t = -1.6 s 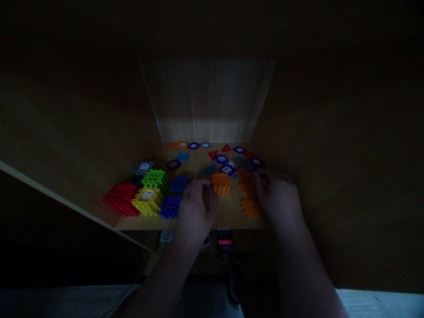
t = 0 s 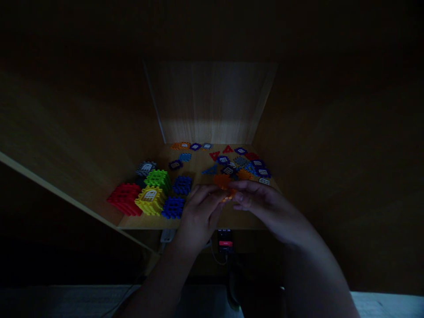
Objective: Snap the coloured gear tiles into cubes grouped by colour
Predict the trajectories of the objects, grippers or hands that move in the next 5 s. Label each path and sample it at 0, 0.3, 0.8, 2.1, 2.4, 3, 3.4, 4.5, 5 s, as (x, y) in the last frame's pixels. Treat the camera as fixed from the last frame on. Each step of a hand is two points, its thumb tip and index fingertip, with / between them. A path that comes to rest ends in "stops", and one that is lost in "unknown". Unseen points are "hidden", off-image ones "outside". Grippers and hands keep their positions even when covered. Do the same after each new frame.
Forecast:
orange gear tile: (227, 197) (231, 198) (227, 189) (222, 179) stops
orange gear tile: hidden hidden hidden hidden hidden hidden (240, 192) (234, 184) (229, 194)
left hand: (222, 201)/(229, 196) (221, 199)/(226, 195) (215, 195)/(222, 192) (213, 190)/(215, 183) (213, 190)/(216, 183) (209, 195)/(213, 185) (211, 194)/(214, 185) (230, 204)/(229, 188) (221, 199)/(230, 194)
right hand: (234, 196)/(227, 189) (239, 190)/(230, 186) (237, 188)/(232, 185) (230, 185)/(230, 176) (230, 186)/(230, 176) (242, 188)/(239, 184) (236, 193)/(232, 186) (235, 195)/(235, 176) (237, 195)/(230, 190)

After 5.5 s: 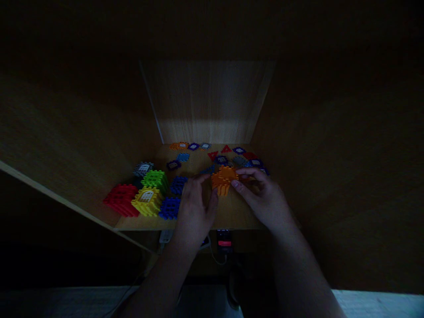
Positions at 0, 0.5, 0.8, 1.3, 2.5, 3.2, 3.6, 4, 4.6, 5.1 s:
right hand: (234, 182)/(236, 174) (229, 184)/(230, 175) (228, 185)/(228, 175) (227, 186)/(227, 175) (230, 187)/(230, 180) stops

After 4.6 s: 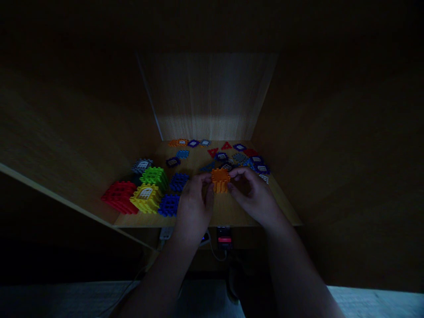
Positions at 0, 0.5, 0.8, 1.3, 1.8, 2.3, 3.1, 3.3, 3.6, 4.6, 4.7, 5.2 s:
orange gear tile: hidden hidden hidden hidden hidden hidden hidden (243, 173) (243, 173) (237, 174) (233, 179) (223, 188)
left hand: (210, 186)/(212, 179) (211, 186)/(212, 180) (211, 186)/(212, 180) (211, 186)/(212, 181) (211, 187)/(213, 180) (210, 187)/(213, 180) (210, 186)/(212, 180) (209, 186)/(211, 180) (209, 185)/(211, 180) (219, 191)/(215, 178) (218, 193)/(215, 178) (212, 198)/(222, 195)
right hand: (230, 184)/(230, 178) (232, 183)/(230, 177) (234, 182)/(230, 178) (235, 181)/(231, 177) (233, 185)/(230, 178) (229, 184)/(230, 177) (238, 178)/(236, 174) (248, 176)/(246, 170) (241, 179)/(241, 175) (250, 174)/(246, 170) (245, 178)/(240, 174) (235, 185)/(225, 182)

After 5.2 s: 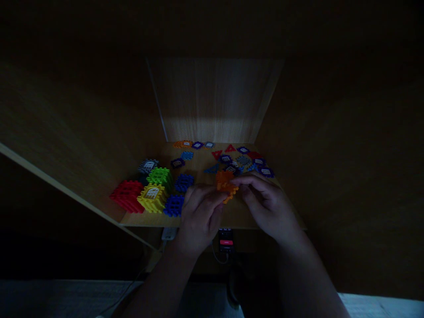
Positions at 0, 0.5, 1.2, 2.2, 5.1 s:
orange gear tile: (229, 190) (226, 201) (229, 174) (226, 176) (225, 179)
left hand: (218, 199)/(228, 196) (220, 199)/(229, 194) (220, 188)/(216, 176) (216, 187)/(216, 180) (236, 209)/(227, 220)
right hand: (242, 187)/(232, 184) (234, 202)/(232, 191) (238, 181)/(244, 175) (235, 182)/(238, 175) unknown

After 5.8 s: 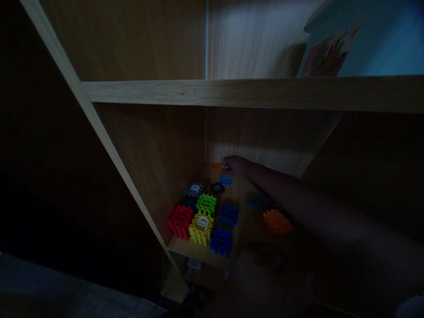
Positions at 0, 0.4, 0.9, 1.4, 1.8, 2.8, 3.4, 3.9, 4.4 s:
orange gear tile: (278, 220) (278, 220) (278, 220) (278, 220) (277, 217) (277, 217) (274, 214) stops
orange tile with white window: (224, 166) (225, 163) (215, 166) (250, 190) (307, 229) hidden hidden hidden hidden
left hand: (309, 282)/(295, 270) (305, 285)/(303, 265) (307, 284)/(302, 265) (302, 266)/(290, 277) (289, 246)/(282, 240) (273, 233)/(275, 223) (271, 230)/(271, 221) (270, 230)/(270, 220) (266, 227)/(266, 219)
right hand: (223, 172)/(224, 168) (225, 169)/(225, 163) (215, 173)/(215, 167) unknown

